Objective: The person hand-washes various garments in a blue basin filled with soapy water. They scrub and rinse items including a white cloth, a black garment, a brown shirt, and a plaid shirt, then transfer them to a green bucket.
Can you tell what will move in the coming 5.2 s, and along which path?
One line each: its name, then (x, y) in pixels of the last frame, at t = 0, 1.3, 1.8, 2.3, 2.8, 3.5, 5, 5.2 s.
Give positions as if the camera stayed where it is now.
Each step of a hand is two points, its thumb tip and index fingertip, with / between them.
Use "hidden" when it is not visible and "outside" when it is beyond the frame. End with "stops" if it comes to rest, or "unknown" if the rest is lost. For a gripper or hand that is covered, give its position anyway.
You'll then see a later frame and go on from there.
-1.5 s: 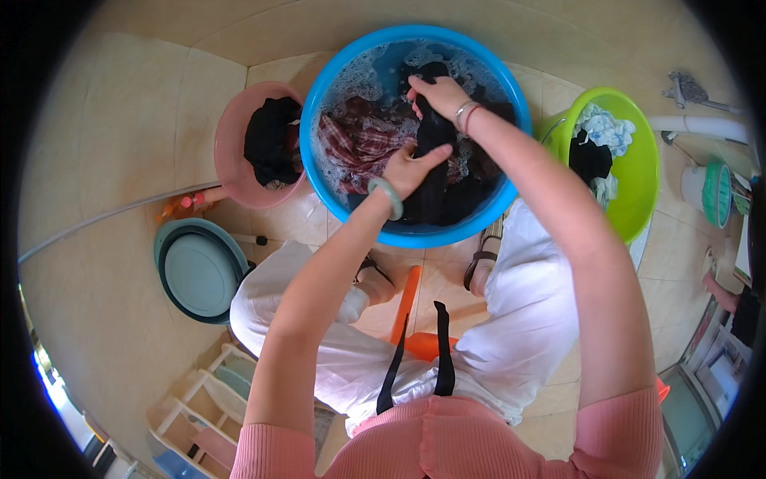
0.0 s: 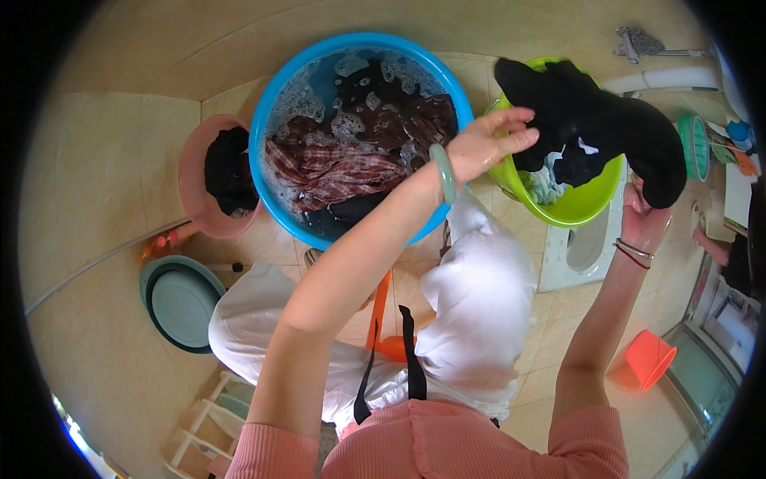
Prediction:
black garment: (592, 123) (550, 141) stops
brown garment with white drawstring: (401, 122) (357, 119) (356, 115) (359, 109) (365, 116) (348, 124) (368, 115) (358, 111)
left hand: (538, 133)/(533, 116) (378, 151)/(373, 132) (312, 115)/(348, 108) (318, 125)/(344, 118) (332, 125)/(331, 117) (316, 109)/(348, 108) (346, 112)/(348, 109) (327, 101)/(355, 105)
right hand: (670, 178)/(660, 159) (403, 126)/(400, 111) (328, 193)/(309, 180) (308, 143)/(325, 147) (386, 108)/(394, 103) (315, 204)/(304, 193) (383, 112)/(392, 109) (327, 172)/(329, 167)

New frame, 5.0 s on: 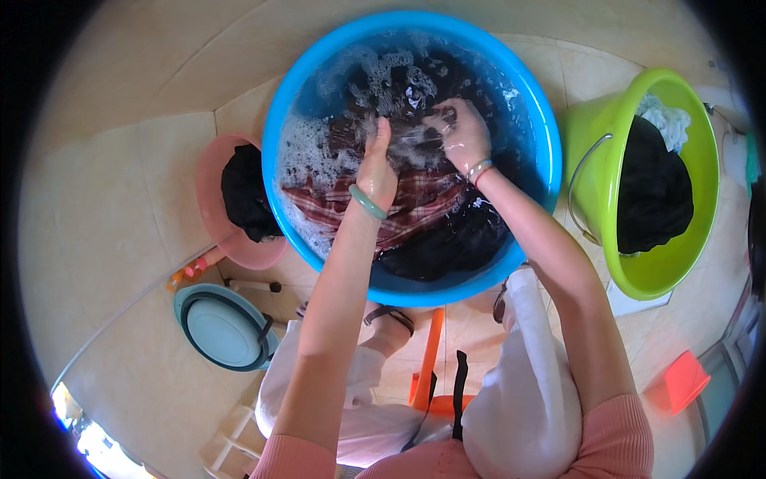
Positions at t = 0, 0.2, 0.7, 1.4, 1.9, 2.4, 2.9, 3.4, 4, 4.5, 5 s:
brown garment with white drawstring: (409, 134) (391, 146) (368, 151) (391, 139) (390, 150) (373, 134) (371, 151) (396, 147) (394, 152) (390, 138) (394, 165)
left hand: (380, 123)/(382, 115) (350, 117)/(390, 117) (323, 153)/(354, 138) (339, 136)/(358, 123) (332, 123)/(375, 114) (311, 158)/(337, 137) (295, 143)/(324, 110) (334, 142)/(344, 141) (377, 136)/(361, 118) (324, 143)/(367, 124) (314, 148)/(336, 127)
right hand: (429, 118)/(440, 112) (358, 229)/(360, 222) (297, 274)/(318, 262) (429, 126)/(446, 111) (347, 240)/(357, 229) (303, 243)/(328, 235) (436, 123)/(416, 76) (442, 88)/(437, 86) (416, 121)/(429, 114) (326, 235)/(332, 209) (451, 107)/(458, 109)

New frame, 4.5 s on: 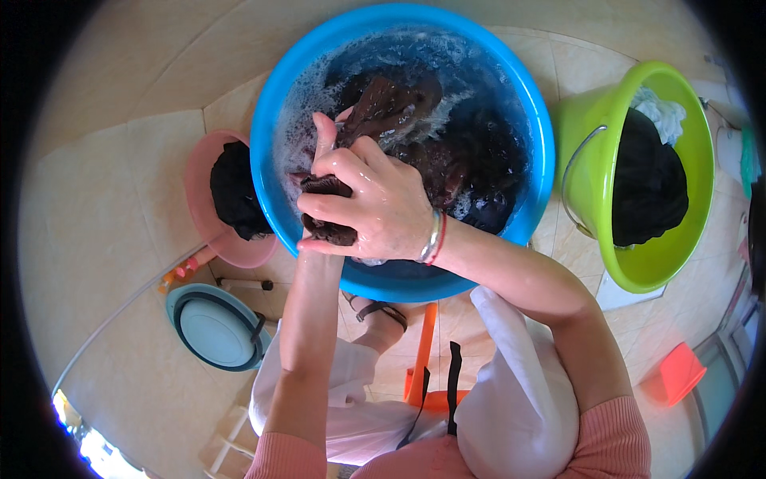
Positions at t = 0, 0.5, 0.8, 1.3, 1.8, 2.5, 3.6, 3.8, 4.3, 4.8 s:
brown garment with white drawstring: (377, 132) (382, 160) (358, 148) (390, 122) (364, 131) (242, 128) (406, 126) (408, 118) (376, 98) (346, 129)
left hand: (311, 138)/(355, 119) (301, 144)/(322, 122) (322, 162)/(337, 137) (353, 166)/(293, 100) (344, 144)/(269, 84) (78, 153)/(98, 127) (375, 140)/(377, 104) (381, 136)/(376, 102) (331, 84)/(343, 34) (367, 151)/(369, 106)
right hand: (312, 233)/(318, 206) (440, 99)/(448, 101) (432, 135)/(438, 119) (432, 134)/(419, 81) (412, 106)/(403, 84) (361, 222)/(344, 125) (449, 122)/(437, 105) (457, 122)/(439, 86) (464, 17)/outside (364, 70)/(352, 60)

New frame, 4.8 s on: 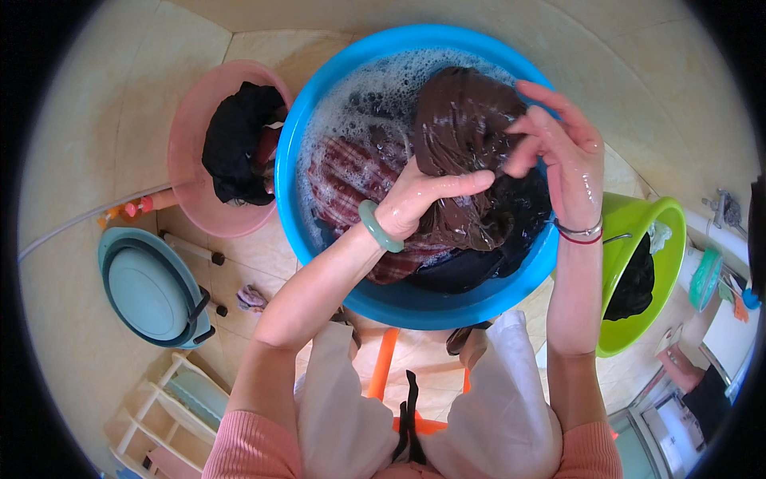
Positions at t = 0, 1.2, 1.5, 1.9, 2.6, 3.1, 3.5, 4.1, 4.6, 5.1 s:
brown garment with white drawstring: (464, 144) (461, 194) (449, 193) (456, 196) (440, 214) (440, 216) (454, 203) (451, 213) (442, 229) (469, 203)
left hand: (490, 180)/(488, 134) (495, 194)/(485, 176) (481, 180)/(475, 170) (477, 211)/(496, 221) (474, 169)/(462, 165) (463, 168)/(449, 160) (500, 175)/(496, 187) (491, 171)/(475, 165) (478, 167)/(462, 154) (513, 189)/(498, 186)
right hand: (536, 115)/(514, 93) (440, 130)/(457, 111) (446, 128)/(453, 63) (518, 133)/(459, 87) (466, 105)/(455, 112) (460, 115)/(458, 109) (503, 114)/(472, 92) (473, 106)/(464, 116) (472, 109)/(468, 111) (530, 95)/(499, 84)

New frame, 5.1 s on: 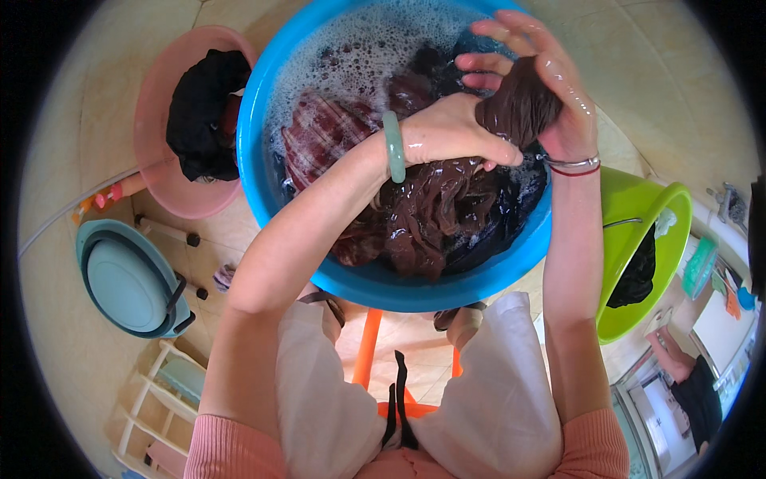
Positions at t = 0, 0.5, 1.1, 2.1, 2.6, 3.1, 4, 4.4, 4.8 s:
brown garment with white drawstring: (461, 174) (447, 200) (556, 120) (460, 220) (456, 201) (447, 210) (457, 234) (430, 205) (414, 219)
left hand: (513, 158)/(495, 153) (503, 153)/(484, 122) (433, 97)/(451, 94) (468, 184)/(504, 202) (469, 200)/(477, 191) (477, 199)/(447, 136) (475, 185)/(542, 205) (434, 146)/(524, 173) (418, 153)/(485, 161)
right hand: (541, 48)/(502, 33) (518, 69)/(501, 52) (719, 207)/(740, 147) (543, 135)/(489, 111) (470, 159)/(475, 135) (455, 153)/(493, 167) (590, 128)/(508, 66) (563, 141)/(524, 123) (534, 146)/(526, 118)

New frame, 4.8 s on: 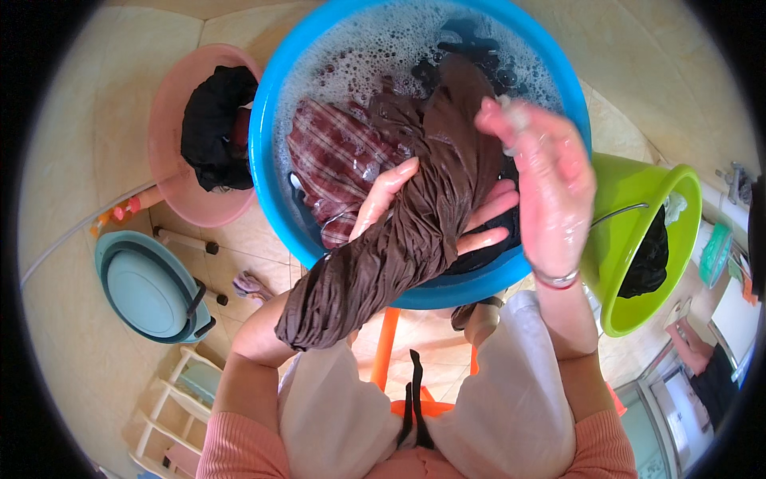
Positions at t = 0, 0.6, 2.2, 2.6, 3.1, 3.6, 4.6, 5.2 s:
brown garment with white drawstring: (413, 216) (411, 214) (462, 280) (469, 274) (478, 283) (451, 273) (450, 269) (443, 204)
left hand: (413, 153)/(481, 156) (382, 145)/(475, 152) (503, 244)/(539, 288) (506, 249)/(538, 279) (505, 226)/(564, 282) (498, 249)/(543, 291) (503, 231)/(499, 216) (464, 162)/(465, 168)
right hand: (524, 135)/(514, 109) (489, 203)/(501, 183) (616, 159)/(525, 79) (640, 223)/(576, 94) (641, 147)/(572, 58) (603, 209)/(531, 110) (443, 147)/(452, 136) (442, 108)/(444, 106)

